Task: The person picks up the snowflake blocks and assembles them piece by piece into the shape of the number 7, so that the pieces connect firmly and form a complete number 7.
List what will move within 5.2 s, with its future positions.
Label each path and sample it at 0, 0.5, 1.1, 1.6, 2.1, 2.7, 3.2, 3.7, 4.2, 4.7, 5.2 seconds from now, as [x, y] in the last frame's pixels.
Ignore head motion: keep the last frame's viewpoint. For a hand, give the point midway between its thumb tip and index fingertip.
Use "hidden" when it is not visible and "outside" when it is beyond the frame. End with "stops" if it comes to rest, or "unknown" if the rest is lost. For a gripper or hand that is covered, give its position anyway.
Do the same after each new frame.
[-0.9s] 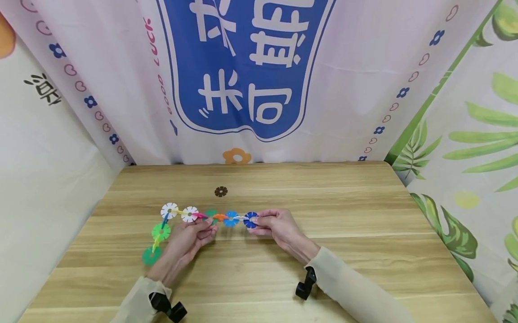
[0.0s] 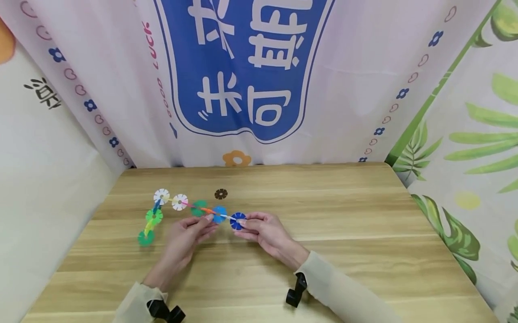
multicolored snowflake block chain: [191, 205] [180, 208] [178, 212] [180, 209] [186, 205] [192, 202] [195, 204] [196, 205] [197, 209] [198, 205] [207, 203]
brown snowflake block: [221, 194] [221, 194] [220, 193] [232, 197] [245, 211] [250, 223] [248, 223] [251, 223] [253, 220] [257, 219] [259, 236]
left hand: [205, 216] [204, 223] [201, 224] [202, 222] [208, 218] [211, 214] [214, 216] [217, 217] [220, 220] [223, 216] [225, 222]
right hand: [235, 222] [229, 207] [214, 190] [226, 199] [242, 213] [249, 229] [246, 230] [246, 229] [247, 226] [251, 227] [250, 231]

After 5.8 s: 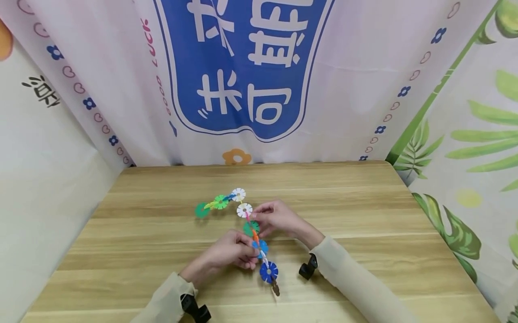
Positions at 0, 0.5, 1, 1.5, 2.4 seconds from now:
multicolored snowflake block chain: [248, 219] [253, 218] [266, 211] [271, 213] [280, 213]
brown snowflake block: [275, 287] [274, 288] [283, 281] [284, 282] [293, 274]
left hand: [250, 255] [252, 254] [224, 210] [221, 197] [233, 191]
right hand: [243, 217] [249, 224] [261, 217] [266, 219] [277, 218]

